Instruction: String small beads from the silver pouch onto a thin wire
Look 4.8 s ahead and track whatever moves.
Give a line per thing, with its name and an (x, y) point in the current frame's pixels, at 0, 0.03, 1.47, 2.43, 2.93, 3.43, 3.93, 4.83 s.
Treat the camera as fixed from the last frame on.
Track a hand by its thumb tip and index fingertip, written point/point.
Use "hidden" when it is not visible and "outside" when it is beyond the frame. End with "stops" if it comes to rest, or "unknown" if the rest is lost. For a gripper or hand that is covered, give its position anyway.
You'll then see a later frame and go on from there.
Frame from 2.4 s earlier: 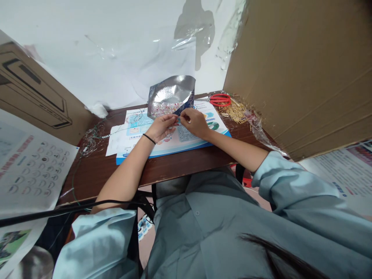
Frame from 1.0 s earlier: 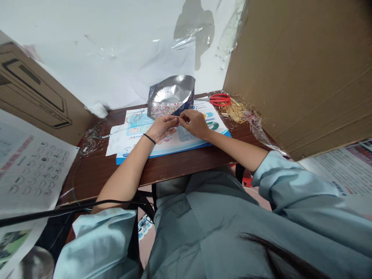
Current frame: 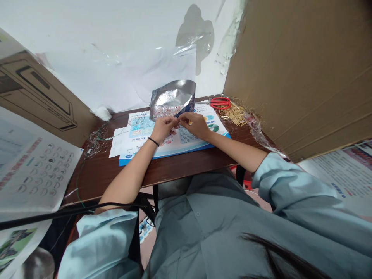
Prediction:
thin beading wire: (178, 119) (178, 119) (180, 112) (196, 109) (180, 118) (188, 110) (185, 112) (182, 117)
pinch of small beads: (177, 120) (177, 120) (165, 119) hidden hidden hidden hidden hidden
pinch of small beads: hidden hidden hidden hidden hidden hidden (177, 105) (179, 118)
left hand: (181, 117)/(178, 123) (181, 117)/(178, 123) (165, 116)/(159, 121) (186, 121)/(189, 122) (185, 120)/(181, 106) unknown
right hand: (179, 121)/(178, 121) (179, 121)/(178, 121) (194, 103)/(196, 104) (198, 113)/(196, 111) (175, 115)/(177, 121) (188, 110)/(186, 111) (187, 112)/(186, 113) (183, 116)/(182, 118)

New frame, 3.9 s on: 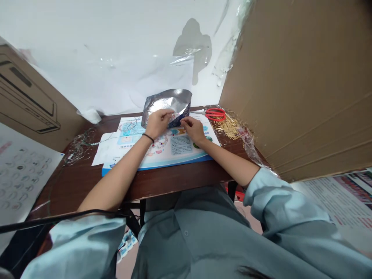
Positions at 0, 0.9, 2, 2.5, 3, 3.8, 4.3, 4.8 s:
thin beading wire: (180, 122) (176, 126) (174, 128) (174, 127) (174, 127) (173, 124) (166, 120) (168, 119)
pinch of small beads: (171, 114) (173, 128) (172, 128) (172, 128) (172, 129) (158, 122) hidden hidden
left hand: (169, 115)/(173, 114) (175, 128)/(174, 128) (176, 130)/(173, 128) (177, 131)/(173, 128) (176, 129)/(173, 129) (155, 115)/(152, 118) (124, 119)/(123, 120) (114, 110)/(115, 116)
right hand: (182, 121)/(180, 123) (177, 125)/(176, 128) (175, 129)/(176, 132) (176, 129)/(176, 132) (175, 128)/(173, 129) (181, 125)/(179, 126) (189, 118)/(189, 119) (193, 115)/(193, 118)

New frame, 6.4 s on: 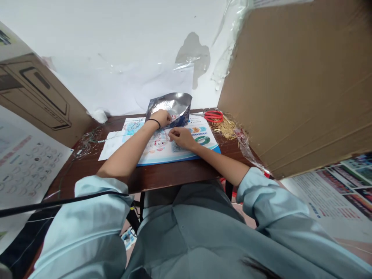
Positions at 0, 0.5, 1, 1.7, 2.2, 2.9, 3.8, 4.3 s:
thin beading wire: (169, 135) (172, 129) (172, 129) (172, 130) (172, 130) (171, 130) (170, 128) (173, 123)
pinch of small beads: hidden (167, 112) (169, 128) (169, 130) (170, 130) (169, 130) (157, 125) (160, 130)
right hand: (169, 134)/(169, 138) (173, 129)/(173, 132) (173, 126)/(174, 130) (172, 129)/(174, 132) (171, 129)/(174, 132) (171, 129)/(173, 132) (174, 128)/(174, 130) (183, 119)/(182, 119)

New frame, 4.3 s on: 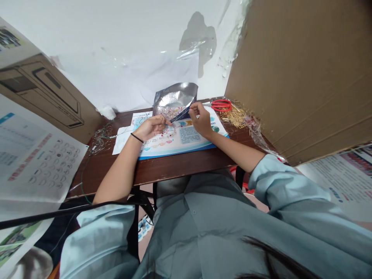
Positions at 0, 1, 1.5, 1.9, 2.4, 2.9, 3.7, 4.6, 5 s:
thin beading wire: (180, 115) (195, 111) (194, 110) (174, 122) (175, 126) (176, 126) (176, 127) (176, 127) (180, 120)
pinch of small beads: hidden hidden hidden hidden hidden hidden hidden (176, 106) (174, 114)
left hand: (166, 121)/(160, 122) (152, 125)/(144, 130) (175, 131)/(173, 135) (174, 122)/(175, 125) (168, 120)/(167, 126) (170, 120)/(169, 127) (166, 114)/(167, 113) (177, 106)/(177, 109) (178, 117)/(178, 115)
right hand: (190, 110)/(189, 110) (199, 111)/(199, 111) (198, 113)/(194, 112) (173, 127)/(173, 124) (177, 129)/(177, 130) (177, 128)/(177, 129) (177, 129)/(177, 130) (177, 127)/(177, 129) (182, 121)/(181, 123)

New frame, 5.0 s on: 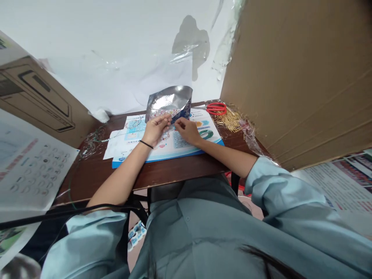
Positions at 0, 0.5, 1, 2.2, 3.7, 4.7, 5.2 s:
thin beading wire: (174, 124) (175, 123) (175, 123) (175, 123) (174, 123) (178, 114) (174, 110)
left hand: (171, 120)/(171, 119) (174, 121)/(171, 122) (175, 123)/(172, 122) (176, 123)/(173, 123) (176, 124)/(172, 123) (163, 121)/(158, 127) (128, 102)/(136, 114)
right hand: (176, 124)/(175, 127) (177, 122)/(176, 125) (176, 122)/(176, 125) (176, 125)/(176, 129) (173, 124)/(174, 127) (190, 108)/(190, 111) (194, 111)/(195, 113)

